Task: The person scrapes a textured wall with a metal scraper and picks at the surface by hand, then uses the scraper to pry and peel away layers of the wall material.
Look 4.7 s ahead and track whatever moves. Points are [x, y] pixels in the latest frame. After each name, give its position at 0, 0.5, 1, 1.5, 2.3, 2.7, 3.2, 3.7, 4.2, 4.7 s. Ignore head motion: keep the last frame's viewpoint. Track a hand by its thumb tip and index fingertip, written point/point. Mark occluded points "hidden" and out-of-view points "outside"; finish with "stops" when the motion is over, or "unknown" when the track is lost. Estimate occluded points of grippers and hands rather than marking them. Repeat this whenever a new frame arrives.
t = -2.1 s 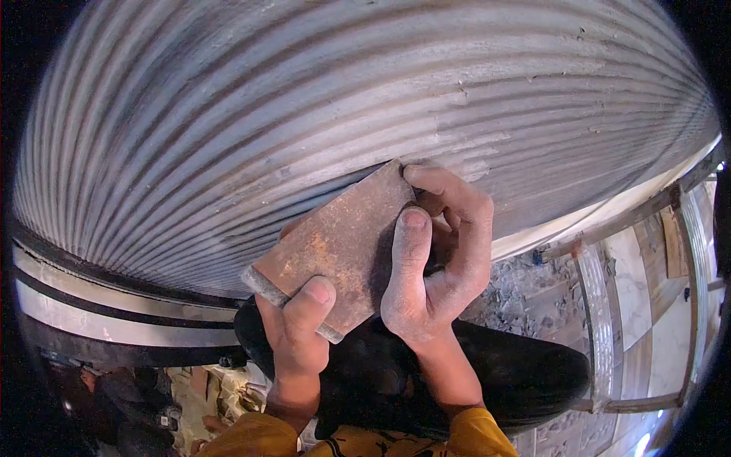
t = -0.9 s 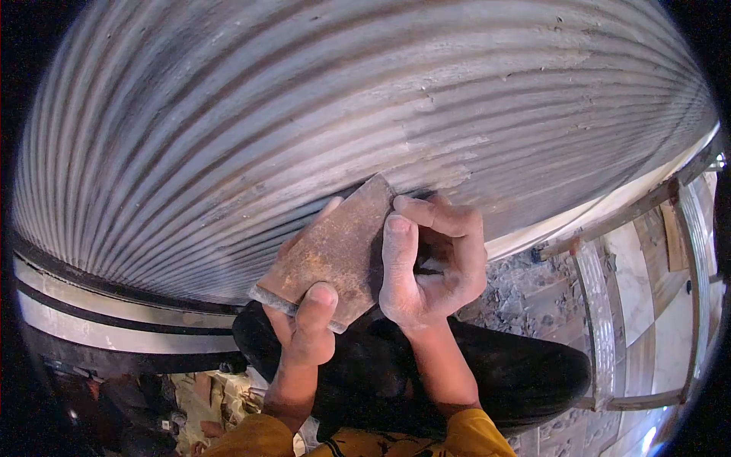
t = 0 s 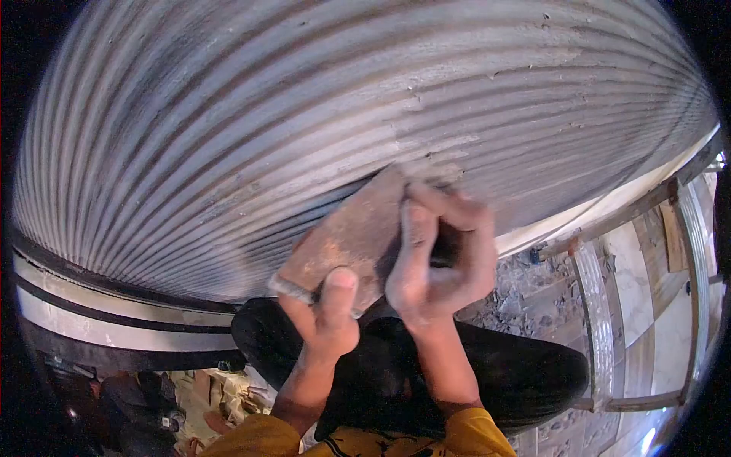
rusty metal scraper: [352, 242] [373, 238] [359, 246] [346, 248] [372, 240] [387, 233] [385, 238] [419, 223] [433, 227] [455, 212]
left hand: [339, 272]/[308, 227] [365, 268]/[356, 231] [353, 271]/[349, 236] [354, 271]/[344, 233] [378, 260]/[368, 225] [389, 255]/[378, 217] [389, 259]/[380, 225] [423, 243]/[417, 211] [436, 249]/[432, 212] [466, 230]/[459, 199]
right hand: [417, 202]/[423, 193] [436, 200]/[444, 189] [418, 211]/[425, 198] [402, 221]/[394, 199] [425, 204]/[430, 187] [433, 199]/[442, 179] [437, 198]/[441, 182] [471, 185]/[476, 169] [492, 197]/[498, 174] [512, 185]/[516, 157]

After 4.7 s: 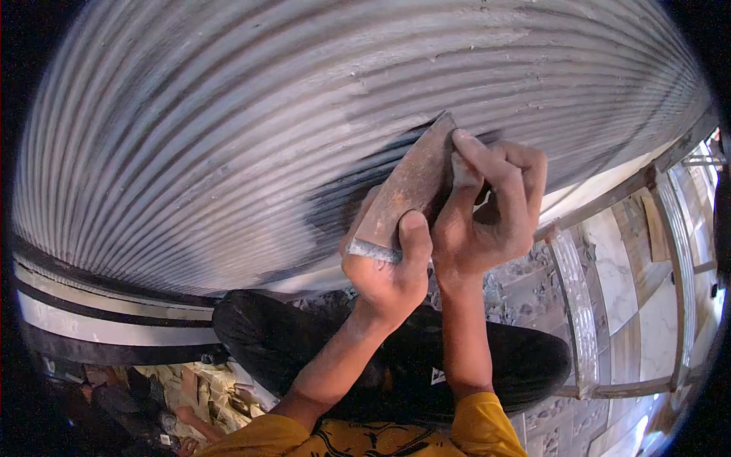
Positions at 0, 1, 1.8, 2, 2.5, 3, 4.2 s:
rusty metal scraper: [411, 192] [367, 265] [428, 215] [463, 209] [463, 200] [461, 196] [495, 195]
left hand: [422, 208]/[415, 180] [354, 293]/[336, 258] [446, 258]/[401, 166] [484, 257]/[436, 158] [484, 245]/[422, 151] [481, 240]/[425, 153] [497, 241]/[474, 151]
right hand: [470, 166]/[470, 137] [467, 215]/[472, 204] [491, 178]/[492, 140] [521, 165]/[517, 135] [518, 156]/[509, 125] [522, 149]/[508, 116] [542, 168]/[539, 123]

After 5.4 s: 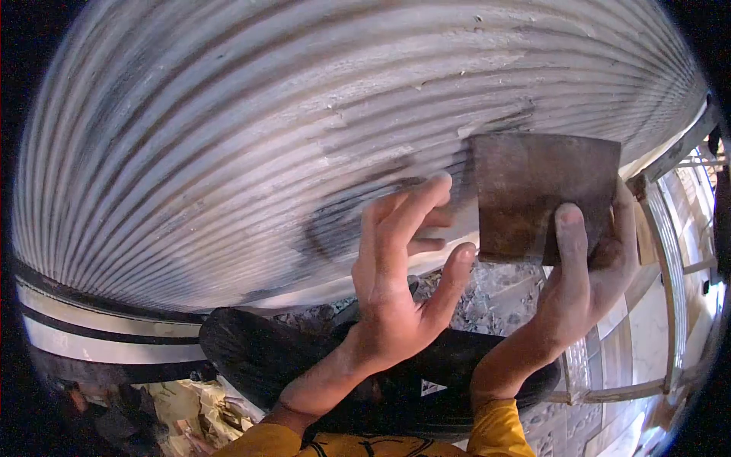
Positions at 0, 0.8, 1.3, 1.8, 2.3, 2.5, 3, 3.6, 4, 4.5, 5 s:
rusty metal scraper: [541, 198] [528, 178] [522, 183] [528, 208] [470, 208] [455, 229] [451, 219] [445, 210] [443, 210] [442, 210] [446, 219]
left hand: [464, 252]/[415, 174] [476, 236]/[449, 144] [474, 240]/[424, 150] [435, 256]/[372, 199] [402, 229]/[366, 170] [377, 257]/[355, 226] [369, 218]/[328, 169] [369, 218]/[332, 162] [367, 220]/[326, 164] [383, 224]/[345, 164] [380, 225]/[363, 165]
right hand: [569, 205]/[600, 169] [559, 183]/[564, 136] [549, 188]/[572, 150] [558, 214]/[580, 168] [495, 220]/[528, 168] [497, 236]/[520, 180] [487, 210]/[499, 169] [481, 202]/[494, 164] [477, 205]/[493, 164] [477, 202]/[488, 165] [479, 222]/[498, 174]

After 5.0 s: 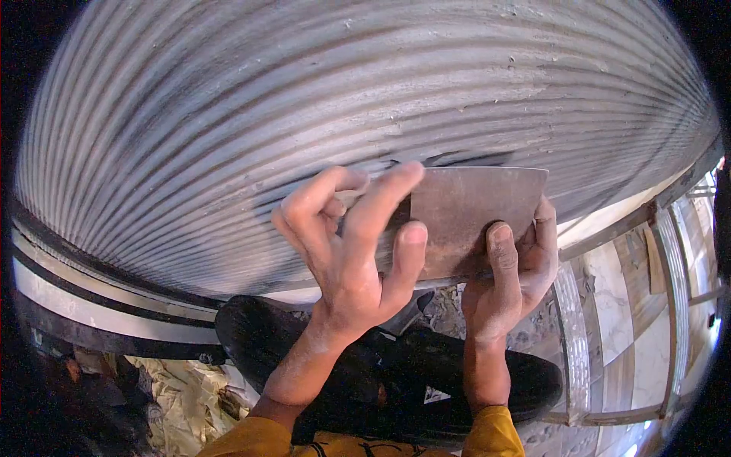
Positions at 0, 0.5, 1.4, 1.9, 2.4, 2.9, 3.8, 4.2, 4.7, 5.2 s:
rusty metal scraper: [472, 223] [461, 214] [496, 235] [502, 239] [524, 239] [530, 234] [438, 210] [442, 206] [440, 206] [438, 227]
strip of gray wall coating: hidden hidden [411, 156] [453, 168] [490, 171] [424, 302] hidden hidden hidden hidden
left hand: [418, 221]/[409, 168] [407, 221]/[394, 165] [399, 153]/[394, 184] [431, 203]/[421, 224] [479, 190]/[457, 217] [434, 324]/[396, 297] [341, 197]/[360, 159] [336, 201]/[350, 160] [335, 205]/[358, 164] [345, 215]/[356, 188]
right hand: [500, 226]/[518, 188] [487, 215]/[501, 182] [524, 247]/[543, 207] [528, 248]/[542, 210] [546, 253]/[561, 216] [523, 253]/[557, 247] [477, 205]/[498, 170] [482, 207]/[492, 177] [477, 210]/[488, 175] [477, 225]/[491, 187]

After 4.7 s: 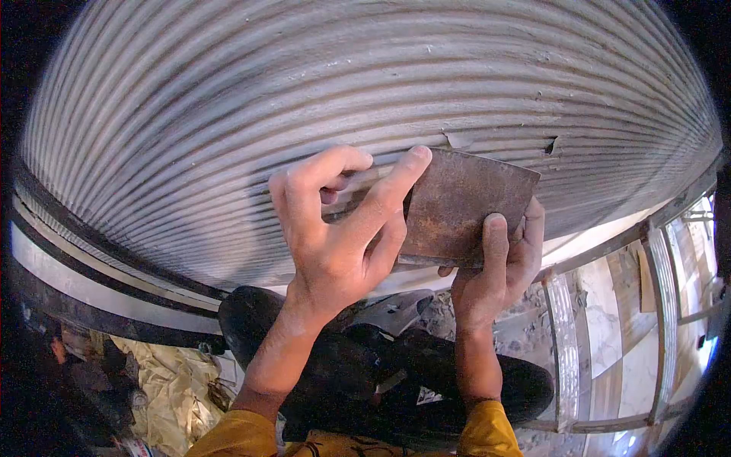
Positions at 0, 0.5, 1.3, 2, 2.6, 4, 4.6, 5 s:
rusty metal scraper: [467, 209] [464, 227] [492, 221] [483, 224] [493, 206] [535, 226] [538, 229] [542, 229]
left hand: [382, 200]/[409, 166] [389, 210]/[412, 185] [461, 149]/[470, 138] [408, 166]/[416, 147] [459, 155]/[496, 137] [515, 150]/[540, 157] [528, 158]/[530, 148] [557, 179]/[554, 176]
right hand: [499, 214]/[508, 186] [498, 227]/[510, 197] [528, 224]/[529, 201] [513, 233]/[523, 205] [524, 215]/[526, 191] [564, 241]/[568, 215] stops

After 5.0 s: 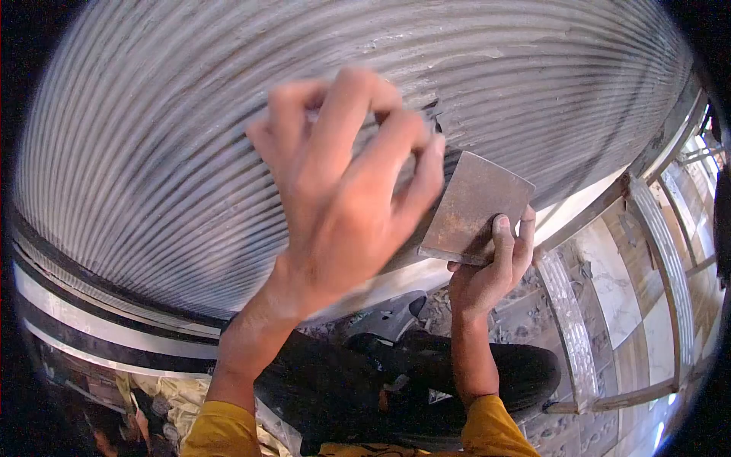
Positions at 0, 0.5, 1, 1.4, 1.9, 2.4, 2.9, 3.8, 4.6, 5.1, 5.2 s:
rusty metal scraper: [476, 209] [483, 209] [519, 202] [506, 207] [516, 211] [522, 201] [471, 204] [466, 186] [478, 182] [507, 216] [492, 208]
left hand: [427, 157]/[410, 156] [433, 128]/[414, 121] [479, 167]/[468, 172] [438, 148]/[423, 145] [446, 137]/[440, 140] [482, 198]/[475, 206] [395, 149]/[407, 139] [391, 152]/[444, 124] [397, 156]/[453, 130] [420, 200]/[497, 199] [388, 184]/[434, 167]
right hand: [505, 217]/[511, 191] [514, 215]/[520, 197] [526, 219]/[528, 200] [533, 218]/[538, 197] [543, 223]/[547, 202] [532, 219]/[539, 198] [501, 213]/[508, 188] [497, 188]/[497, 168] [514, 191]/[511, 162] [495, 242]/[561, 222] [527, 214]/[533, 189]

